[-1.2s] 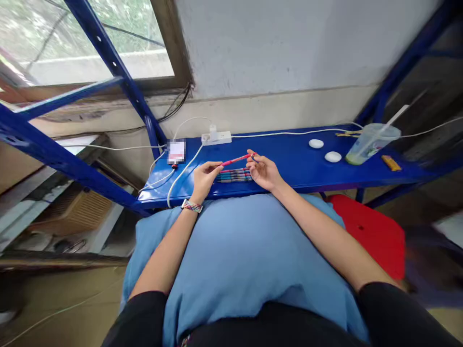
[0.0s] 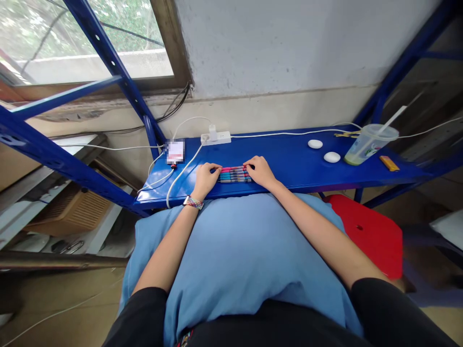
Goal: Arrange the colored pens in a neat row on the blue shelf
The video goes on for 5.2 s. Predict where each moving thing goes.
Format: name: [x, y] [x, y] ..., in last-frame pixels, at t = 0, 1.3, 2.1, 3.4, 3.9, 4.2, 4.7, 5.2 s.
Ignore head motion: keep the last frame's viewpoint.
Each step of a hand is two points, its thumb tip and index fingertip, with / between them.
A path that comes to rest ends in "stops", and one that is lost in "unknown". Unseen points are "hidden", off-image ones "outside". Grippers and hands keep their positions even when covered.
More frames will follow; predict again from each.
black and clear pen: [235, 181] [235, 181] [232, 187] [235, 165] [236, 165] [235, 163] stops
right hand: [248, 165]/[242, 167] [243, 169]/[236, 164] [237, 188]/[236, 189] [245, 161]/[246, 162] stops

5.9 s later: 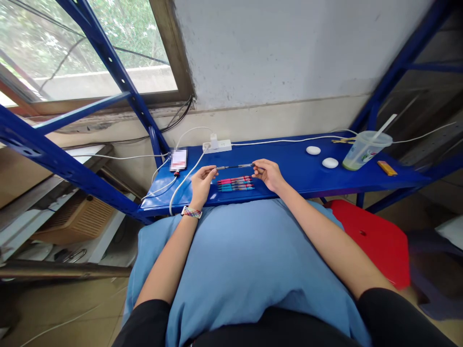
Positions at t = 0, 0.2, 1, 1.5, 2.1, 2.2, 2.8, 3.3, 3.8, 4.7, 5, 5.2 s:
left hand: [216, 169]/[216, 168] [216, 169]/[216, 169] [215, 168]/[217, 173] [220, 169]/[219, 185] [220, 170]/[224, 167] [225, 174]/[221, 163] [225, 173]/[226, 173] stops
right hand: [253, 162]/[256, 163] [255, 159]/[258, 163] [256, 157]/[260, 162] [248, 165]/[249, 169] [247, 165]/[249, 169] [247, 165]/[249, 169] [247, 165]/[249, 169] [251, 164]/[245, 163] [251, 165]/[244, 162] [252, 163]/[245, 159] stops

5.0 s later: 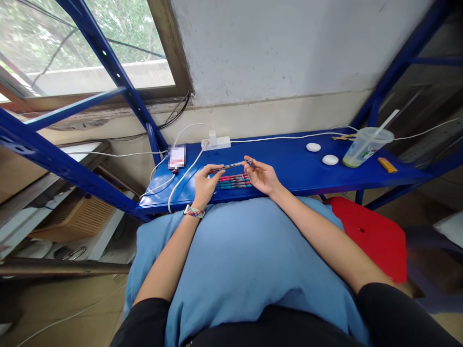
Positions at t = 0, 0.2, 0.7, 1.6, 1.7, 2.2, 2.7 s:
black and clear pen: [236, 164] [236, 163] [236, 164] [235, 163] [235, 164] [234, 169] [234, 173]
right hand: [251, 162]/[246, 156] [253, 160]/[245, 155] [251, 161]/[248, 158] [250, 161]/[246, 157] [249, 160]/[248, 158] [246, 168]/[242, 166] [247, 172]/[241, 174]

